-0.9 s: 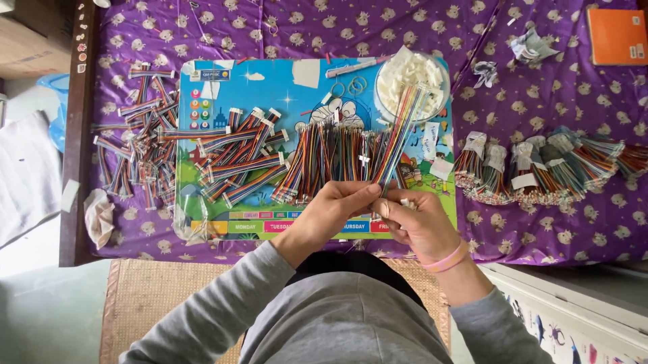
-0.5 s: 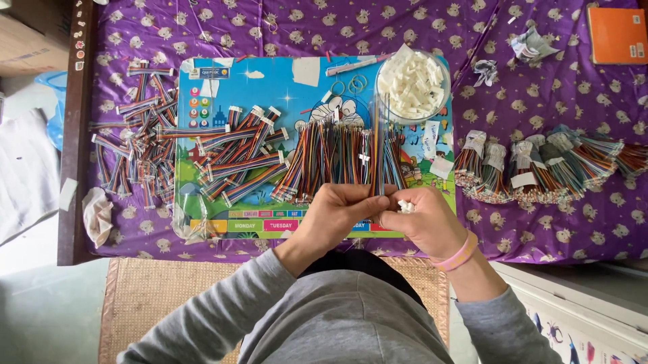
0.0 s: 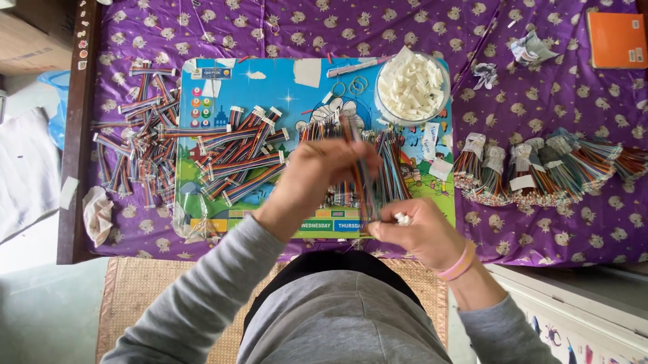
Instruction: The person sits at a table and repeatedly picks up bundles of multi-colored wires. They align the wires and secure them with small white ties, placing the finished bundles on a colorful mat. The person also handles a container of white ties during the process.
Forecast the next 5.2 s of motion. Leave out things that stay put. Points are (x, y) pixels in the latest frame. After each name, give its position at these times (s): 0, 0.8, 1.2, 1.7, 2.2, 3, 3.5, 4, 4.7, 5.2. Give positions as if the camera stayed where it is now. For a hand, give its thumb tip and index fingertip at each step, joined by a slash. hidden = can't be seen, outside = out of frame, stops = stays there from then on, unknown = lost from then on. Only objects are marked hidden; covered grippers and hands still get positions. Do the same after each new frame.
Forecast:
multi-colored ribbon wire bundle: (360, 170) (346, 226) (343, 226) (341, 229) (336, 227) (325, 230) (325, 225) (313, 217) stops
handful of white plastic connectors: (402, 218) (422, 178) (421, 180) (418, 181) (416, 182) (402, 191) (406, 201) (414, 195) (415, 197) (406, 201)
left hand: (364, 143)/(375, 156) (386, 189)/(379, 207) (382, 192)/(381, 210) (383, 191)/(376, 211) (379, 191)/(382, 199) (360, 209)/(365, 213) (366, 213)/(369, 217) (359, 218)/(358, 219) (357, 212)/(359, 218) (357, 209)/(360, 227)
right hand: (371, 230)/(370, 233) (384, 173)/(377, 171) (388, 176)/(377, 172) (385, 175)/(375, 175) (383, 168)/(378, 174) (377, 196)/(368, 185) (375, 208)/(363, 202) (382, 207)/(370, 194) (377, 208)/(371, 197) (371, 210)/(370, 202)

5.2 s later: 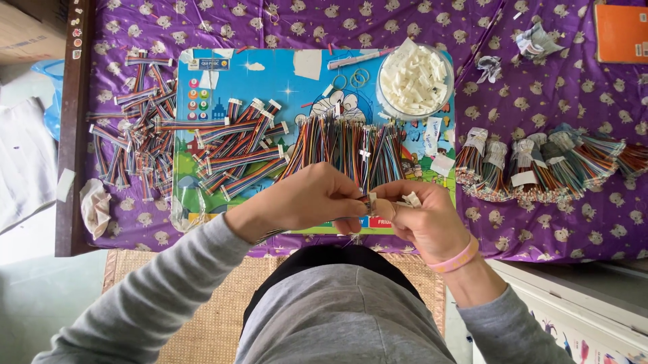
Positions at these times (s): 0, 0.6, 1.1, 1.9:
multi-colored ribbon wire bundle: (312, 216) (313, 198) (312, 189) (245, 156)
small white plastic connector: (373, 203) (371, 190) (375, 190) (261, 120)
left hand: (361, 207)/(364, 225) (362, 196)/(356, 214) (357, 194)/(357, 197) (346, 190)/(343, 188)
right hand: (375, 207)/(374, 199) (376, 198)/(371, 191) (382, 195)/(375, 187) (369, 196)/(377, 205)

